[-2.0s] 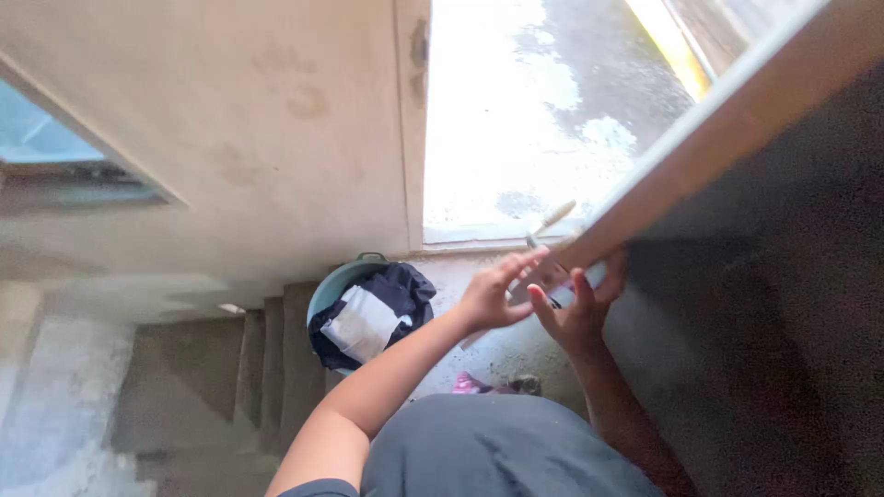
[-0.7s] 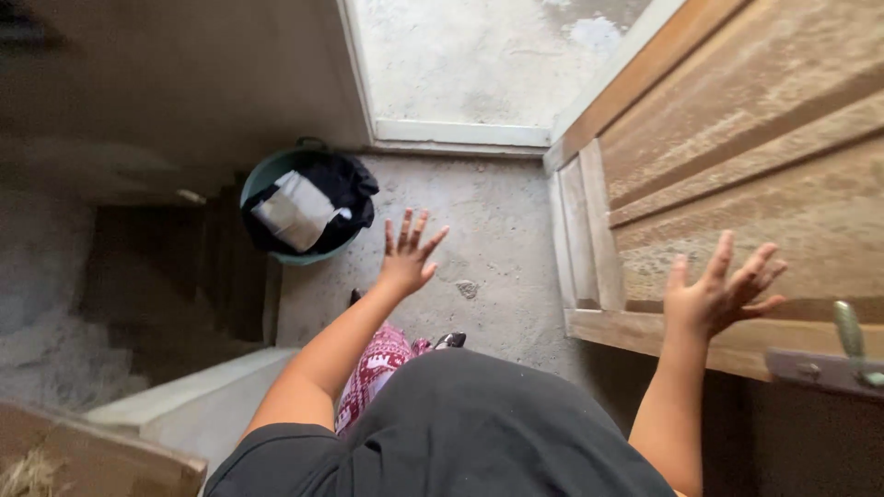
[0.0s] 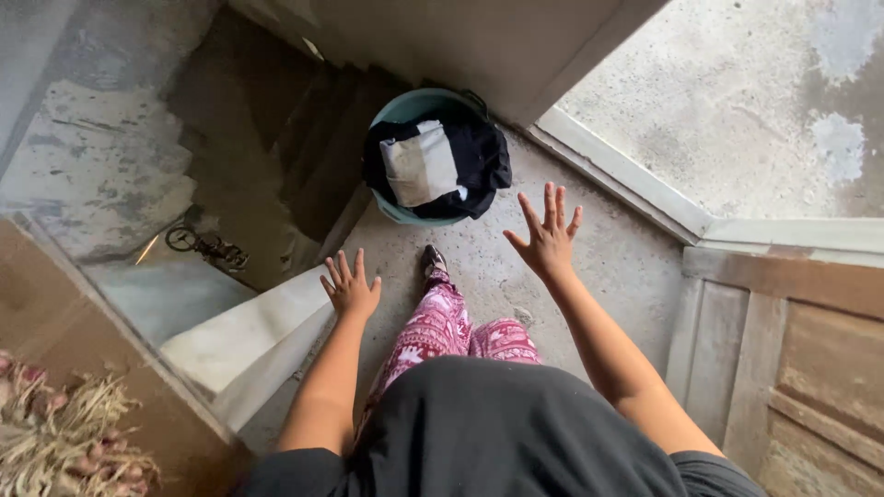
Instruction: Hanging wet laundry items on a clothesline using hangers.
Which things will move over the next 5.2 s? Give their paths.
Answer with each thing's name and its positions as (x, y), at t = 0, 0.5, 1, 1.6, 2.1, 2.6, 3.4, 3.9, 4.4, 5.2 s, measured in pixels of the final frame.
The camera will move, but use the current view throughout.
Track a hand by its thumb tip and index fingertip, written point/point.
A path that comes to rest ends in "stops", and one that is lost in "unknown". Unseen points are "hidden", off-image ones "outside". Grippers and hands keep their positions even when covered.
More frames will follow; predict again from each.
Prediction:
green laundry tub: (431, 156) (431, 156) (437, 160) (526, 221) (681, 255) (864, 139) outside outside outside outside
left hand: (379, 278)/(359, 246) (401, 212)/(376, 210) (396, 210)/(399, 209) (448, 230)/(436, 236) (586, 163)/(575, 162) (744, 39)/(718, 49) outside outside outside outside
right hand: (503, 234)/(521, 194) (482, 134)/(474, 103) (481, 108)/(485, 105) (619, 214)/(616, 211) (811, 321)/(801, 323) outside outside outside outside outside

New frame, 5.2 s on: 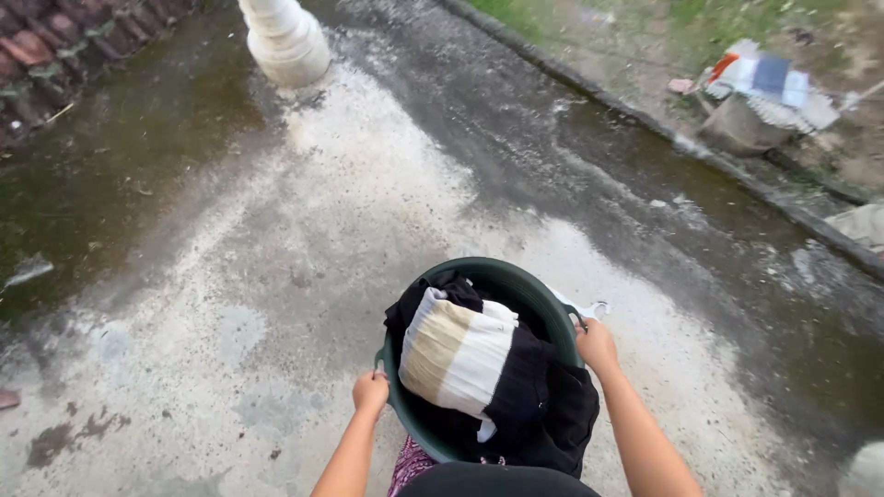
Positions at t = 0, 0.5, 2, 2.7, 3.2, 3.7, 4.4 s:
green laundry tub: (483, 359) (463, 290) (467, 306) stops
black, cream and tan striped sweater: (459, 353) (459, 353) (479, 226) (567, 222) (641, 256) (604, 285) (665, 306)
left hand: (381, 366)/(386, 374) (407, 329)/(406, 333) (472, 217)/(437, 167) (590, 269)/(562, 221) (542, 195)/(540, 205) (535, 211)/(545, 206) (709, 246)/(698, 243)
right hand: (573, 324)/(577, 322) (519, 271)/(522, 264) (521, 192)/(515, 190) (657, 130)/(657, 140) (766, 145)/(760, 154) (739, 249)/(723, 239) outside

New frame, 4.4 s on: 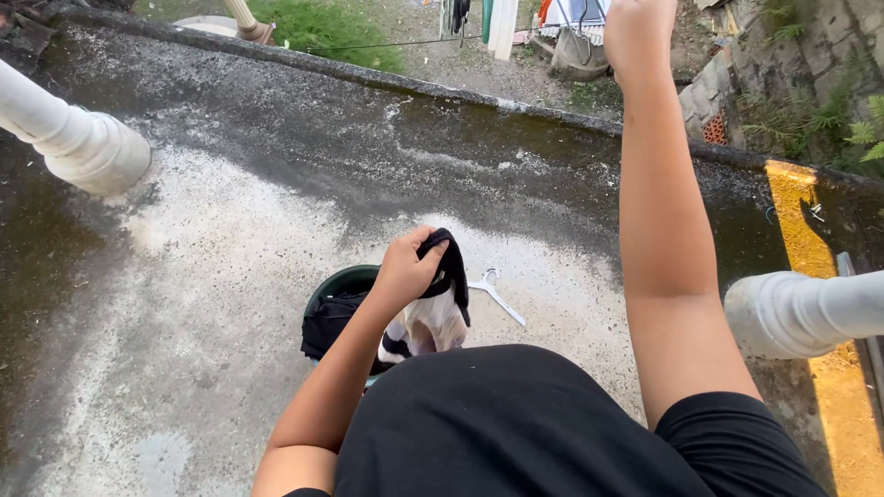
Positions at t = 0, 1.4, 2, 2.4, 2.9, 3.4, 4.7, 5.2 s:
black, cream and tan striped sweater: (435, 304) (292, 357) outside outside (34, 461) (65, 260) (272, 1) (314, 39)
metal wire hanger: hidden (355, 247) (133, 443) outside (62, 346) (162, 162) hidden outside
left hand: (445, 243)/(443, 241) (328, 262)/(311, 263) outside outside outside outside outside outside
right hand: outside/(622, 11) (438, 274)/(421, 295) (247, 398)/(242, 378) (160, 464)/(142, 459) (65, 378)/(36, 365) (105, 179)/(116, 173) outside (322, 7)/(336, 20)

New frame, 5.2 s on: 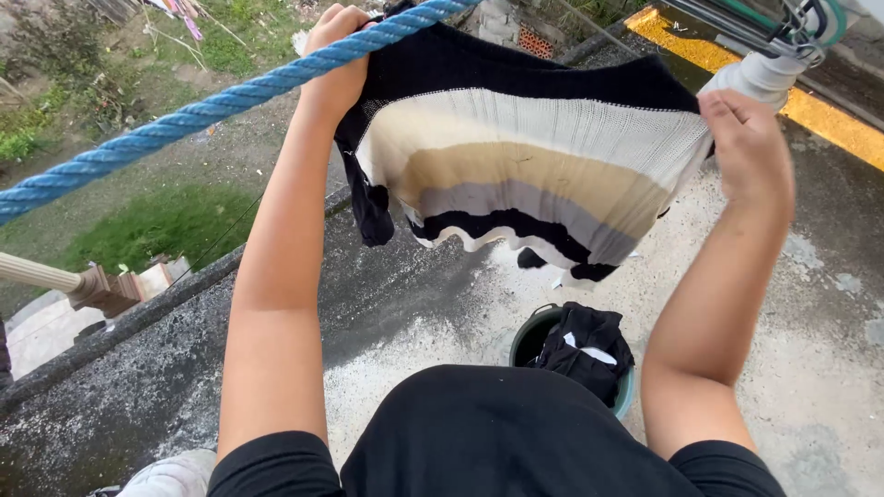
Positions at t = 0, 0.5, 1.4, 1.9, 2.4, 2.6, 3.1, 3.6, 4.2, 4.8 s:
black, cream and tan striped sweater: (511, 166) (505, 175) (471, 129) (452, 189) stops
black pants with white waistband lining: (586, 351) (586, 351) (586, 351) (586, 351) (582, 361) (581, 362) (596, 353) (688, 349) outside outside
metal wire hanger: (518, 48) (534, 77) (461, 42) hidden hidden hidden hidden hidden hidden hidden
left hand: (371, 25)/(363, 26) (380, 41)/(385, 28) (370, 180)/(341, 153) (536, 399)/(512, 363) (558, 401)/(547, 385) (558, 382)/(544, 362) (563, 382)/(568, 387) (726, 332)/(713, 320) outside outside
right hand: (708, 93)/(692, 100) (671, 160)/(692, 151) (693, 178)/(689, 177) (641, 415)/(638, 413) (611, 388)/(613, 373) (592, 371)/(598, 339) (618, 413)/(612, 403) (765, 380)/(789, 351) outside outside

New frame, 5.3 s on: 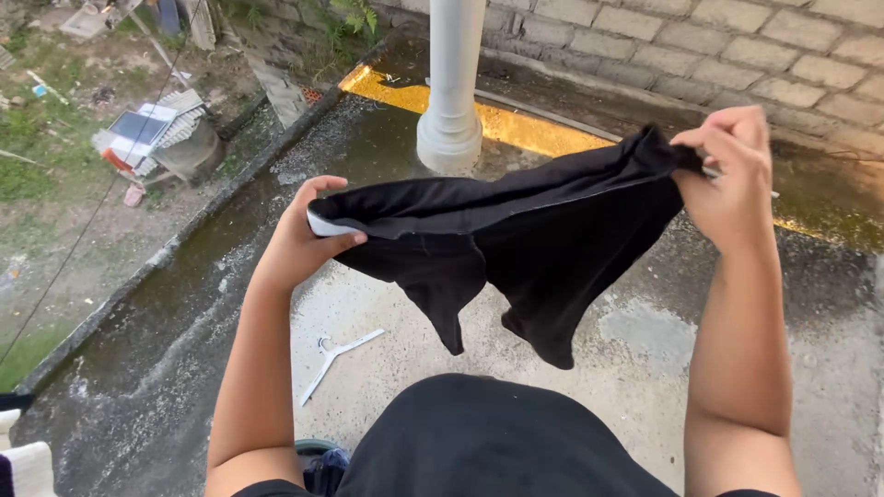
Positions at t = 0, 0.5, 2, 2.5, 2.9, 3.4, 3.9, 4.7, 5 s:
black pants with white waistband lining: (497, 242) (471, 48) outside outside outside (338, 105) stops
left hand: (361, 235)/(344, 199) (340, 84)/(325, 82) outside outside outside (356, 199)/(339, 211) (488, 339)/(474, 364) outside outside
right hand: (667, 180)/(667, 156) outside unknown

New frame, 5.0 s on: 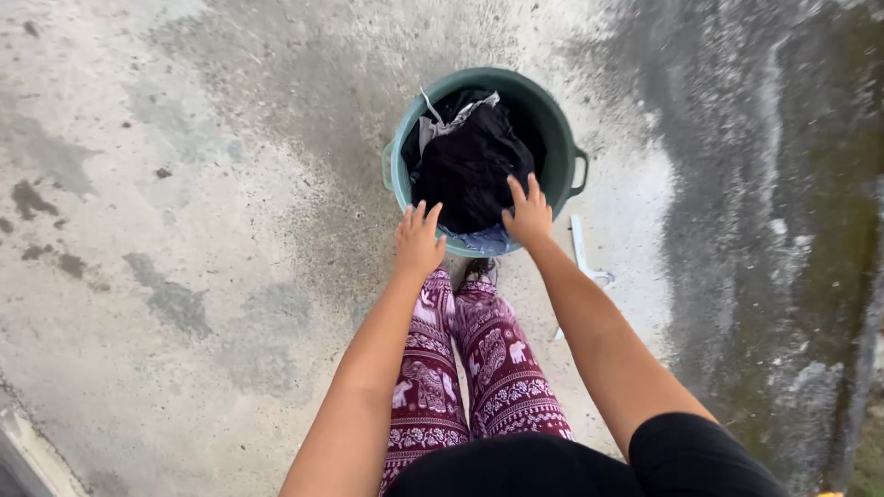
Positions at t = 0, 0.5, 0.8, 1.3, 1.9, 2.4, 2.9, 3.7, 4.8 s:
black top: (472, 168) (473, 168) (476, 221) (640, 223) outside outside outside outside hidden
left hand: (442, 235)/(436, 199) (447, 214)/(431, 176) (468, 225)/(470, 203) (705, 186)/(639, 79) unknown
right hand: (503, 213)/(509, 172) (476, 173)/(477, 168) (520, 220)/(533, 196) (733, 287)/(770, 262) unknown

